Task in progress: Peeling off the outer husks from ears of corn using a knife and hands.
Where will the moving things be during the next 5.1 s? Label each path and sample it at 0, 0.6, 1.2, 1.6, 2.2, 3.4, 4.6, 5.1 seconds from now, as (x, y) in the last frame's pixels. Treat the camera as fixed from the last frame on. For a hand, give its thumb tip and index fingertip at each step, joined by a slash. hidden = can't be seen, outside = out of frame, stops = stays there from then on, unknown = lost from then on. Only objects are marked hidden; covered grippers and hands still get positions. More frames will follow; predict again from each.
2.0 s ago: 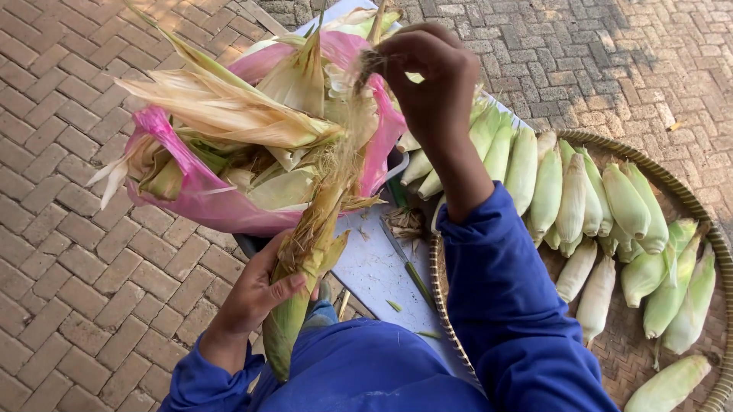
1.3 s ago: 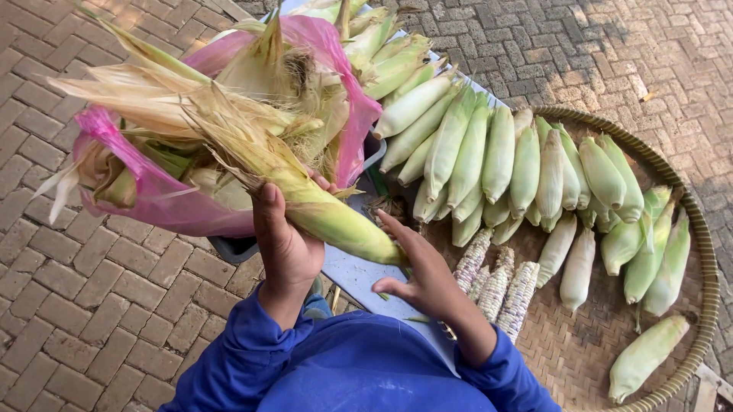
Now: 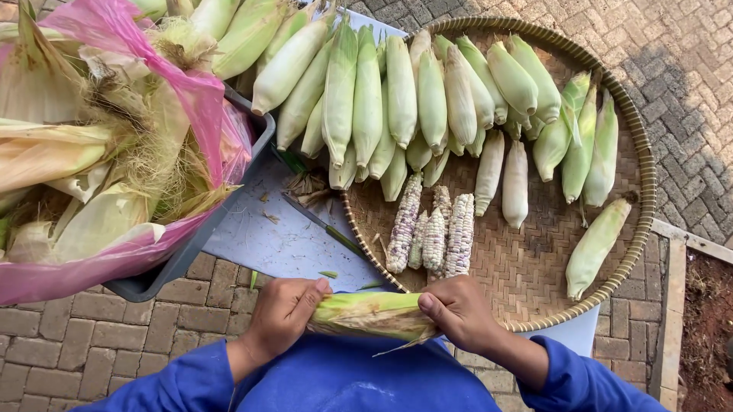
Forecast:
small ear of corn: (366, 314) (357, 251) (344, 294) (344, 280) (342, 325) (387, 254) (379, 286) (388, 308)
left hand: (321, 278)/(326, 293) (344, 290)/(333, 243) (307, 328)/(341, 274) (332, 322)/(345, 269) (310, 352)/(343, 330) (363, 283)/(374, 242) (370, 313)/(371, 278) (359, 345)/(344, 293)
right hand: (422, 293)/(440, 314) (434, 210)/(423, 246) (426, 331)/(453, 300) (402, 262)/(430, 248) (419, 291)/(434, 306) (464, 211)/(486, 219) (451, 222)/(453, 205) (522, 272)/(535, 261)

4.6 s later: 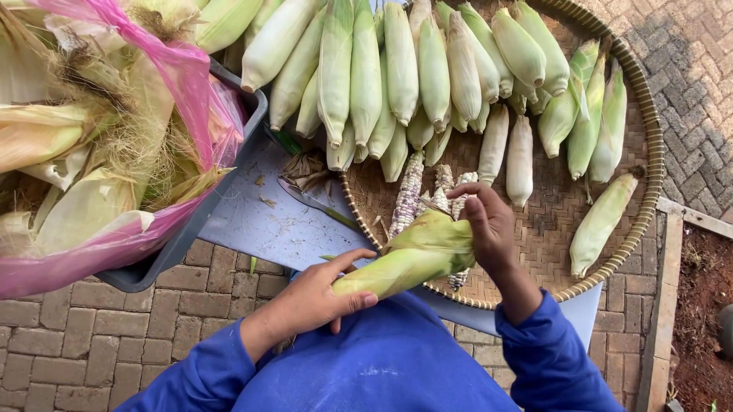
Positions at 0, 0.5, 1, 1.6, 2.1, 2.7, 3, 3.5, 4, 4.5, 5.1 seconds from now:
small ear of corn: (384, 275) (397, 298) (330, 225) (279, 249) (260, 236) (310, 211) (340, 178) (363, 179) (359, 183) (345, 179) (371, 172)
bunch of yellow-green outer husks: hidden hidden (715, 101) outside (47, 170) (143, 186) stops
pale inner husk leaf: hidden hidden hidden hidden hidden hidden hidden hidden hidden (382, 160) (413, 170)
left hand: (376, 303)/(375, 267) (368, 337)/(350, 283) (280, 253)/(300, 253) (248, 299)/(269, 277) (233, 290)/(255, 266) (271, 223)/(303, 258) (312, 220)/(338, 202) (355, 226)/(336, 190) (354, 231)/(332, 197) (321, 225)/(356, 211) (346, 224)/(338, 180)
right hand: (458, 208)/(459, 192) (538, 261)/(548, 248) outside/(711, 211) (84, 64)/outside (143, 107)/(59, 102) (336, 207)/(335, 136) (360, 160)/(374, 106) (394, 166)/(401, 133) (401, 163)/(406, 144) (395, 157)/(391, 122) (407, 157)/(407, 155)

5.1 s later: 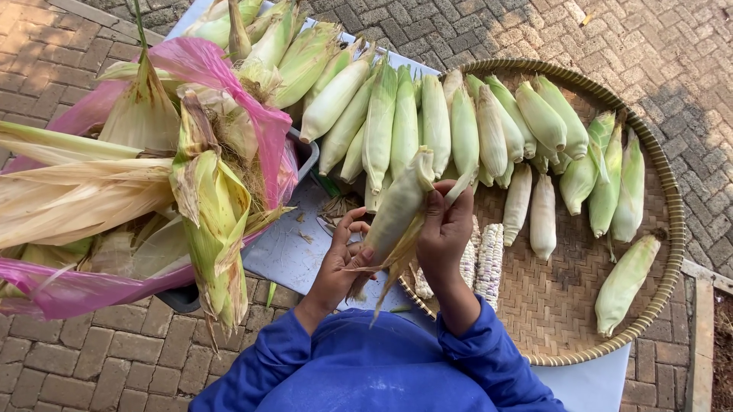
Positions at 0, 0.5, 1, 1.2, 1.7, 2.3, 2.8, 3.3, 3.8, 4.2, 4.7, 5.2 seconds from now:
small ear of corn: (396, 206) (375, 239) (378, 288) (326, 331) (308, 221) (337, 295) (291, 275) (300, 263) (349, 293) (331, 270) (317, 266) (305, 275)
green-handled knife: (365, 253) (365, 253) (365, 253) (365, 253) (365, 253) (365, 253) (384, 231) (402, 220) (381, 221) (390, 209) (365, 257) (366, 256)
pale inner husk leaf: (441, 206) (455, 218) (440, 271) (568, 241) (356, 199) stops
left hand: (372, 252)/(365, 213) (354, 257)/(362, 244) (372, 315)/(371, 271) (319, 364)/(336, 320) (311, 238)/(313, 210) (331, 306)/(353, 265) (302, 265)/(300, 249) (315, 248)/(312, 238) (363, 269)/(368, 289) (353, 259)/(348, 254) (350, 254)/(336, 241) (348, 251)/(342, 243)
right hand: (430, 194)/(429, 192) (448, 192)/(448, 179) (444, 287)/(448, 278) (550, 245)/(553, 257) (352, 218)/(357, 179) (384, 283)/(366, 262) (380, 252)/(382, 249) (404, 248)/(415, 223) (376, 264)/(377, 238) (379, 239)/(380, 224) (380, 279)/(367, 251) (382, 282)/(370, 253)

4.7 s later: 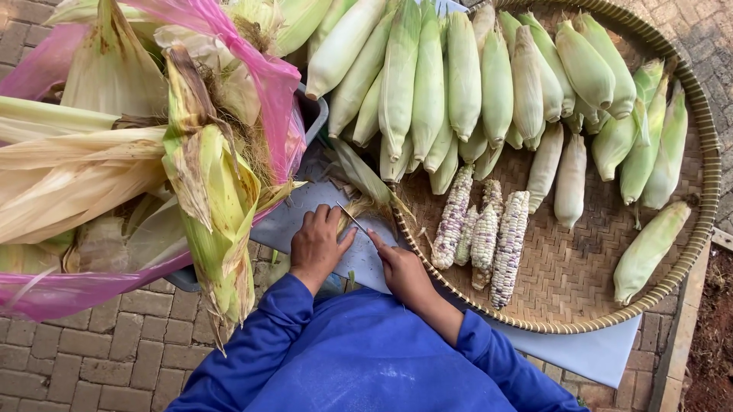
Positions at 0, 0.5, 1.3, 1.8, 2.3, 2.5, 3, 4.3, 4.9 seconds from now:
small ear of corn: (315, 243) (301, 250) (305, 240) (301, 229) (313, 264) (315, 260) (319, 250) (312, 261) (302, 238)
green-handled knife: (366, 232) (366, 228) (367, 228) (377, 238) (362, 243) (372, 235) (353, 228) (340, 221) (366, 202)
left hand: (351, 230)/(335, 216) (348, 226)/(342, 217) (348, 223)/(338, 212) (328, 214)/(321, 207) (341, 229)/(350, 228) (346, 240)/(354, 228) (353, 232)/(342, 221) (344, 226)/(345, 206) (306, 203)/(310, 186)
right hand: (383, 257)/(370, 228) (384, 259)/(372, 229) (377, 249)/(364, 223) (395, 263)/(384, 236) (375, 248)/(368, 244) (372, 251)/(364, 225) (363, 238)/(354, 214) (357, 229)/(343, 207) (364, 216)/(366, 212)

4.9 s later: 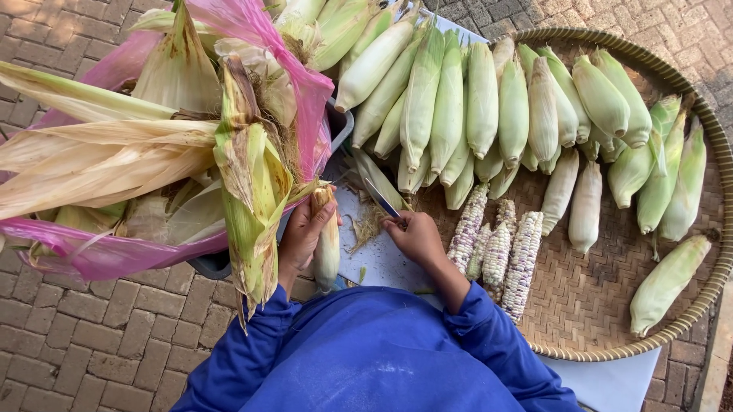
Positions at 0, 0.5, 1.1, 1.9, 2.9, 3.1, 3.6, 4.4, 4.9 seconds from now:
small ear of corn: (326, 237) (385, 226) (592, 194) (579, 211) stops
long ear of corn with dark tip: (668, 284) (668, 284) (668, 284) (548, 250) (411, 187) (412, 187) (409, 193) (416, 211) (399, 214)
green-handled knife: (387, 207) (416, 235) (599, 221) (595, 303) (479, 249) (499, 256) (521, 234) (481, 255) (473, 236)
left hand: (332, 206)/(336, 191) (342, 180)/(347, 176) (352, 187)/(378, 186) (467, 228)/(476, 192) (402, 183)/(375, 148) (404, 181)/(381, 150) (407, 203)/(386, 160) (422, 227)/(404, 168) (391, 233)/(378, 180)
right hand: (382, 223)/(385, 221) (402, 268)/(405, 244) (584, 233)/(607, 230) (611, 313)/(557, 282) (471, 249)/(491, 225) (482, 246)/(494, 228) (498, 228)/(490, 226) (456, 240)/(461, 226) (447, 233)/(443, 237)

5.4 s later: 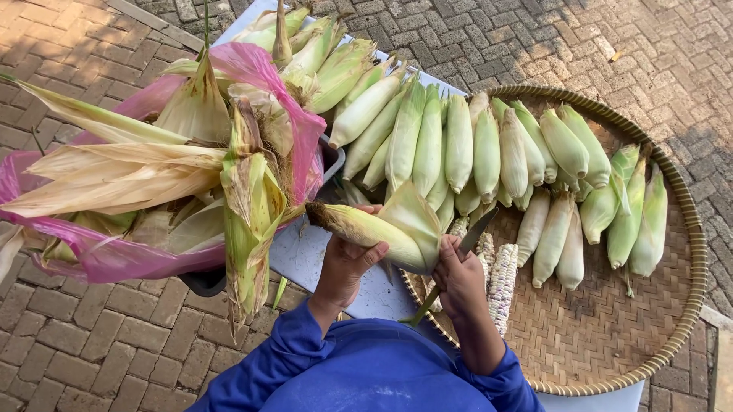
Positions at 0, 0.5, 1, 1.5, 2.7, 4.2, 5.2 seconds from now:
long ear of corn with dark tip: (372, 235) (413, 293) (416, 270) (322, 256) (323, 273) (325, 260) (326, 266)
green-handled knife: (460, 254) (525, 224) (597, 180) (394, 255) (344, 256) (342, 251) (332, 248)
left hand: (385, 249)/(370, 211) (395, 313)/(415, 270) (429, 293)/(435, 228) (338, 264)/(335, 224) (330, 280)/(325, 249) (334, 267)/(327, 244) (334, 271)/(325, 247)
right hand: (446, 242)/(436, 245) (484, 217)/(482, 214) (575, 158)/(574, 155) (401, 270)/(400, 241) (370, 280)/(352, 254) (364, 280)/(359, 268) (354, 270)/(352, 262)

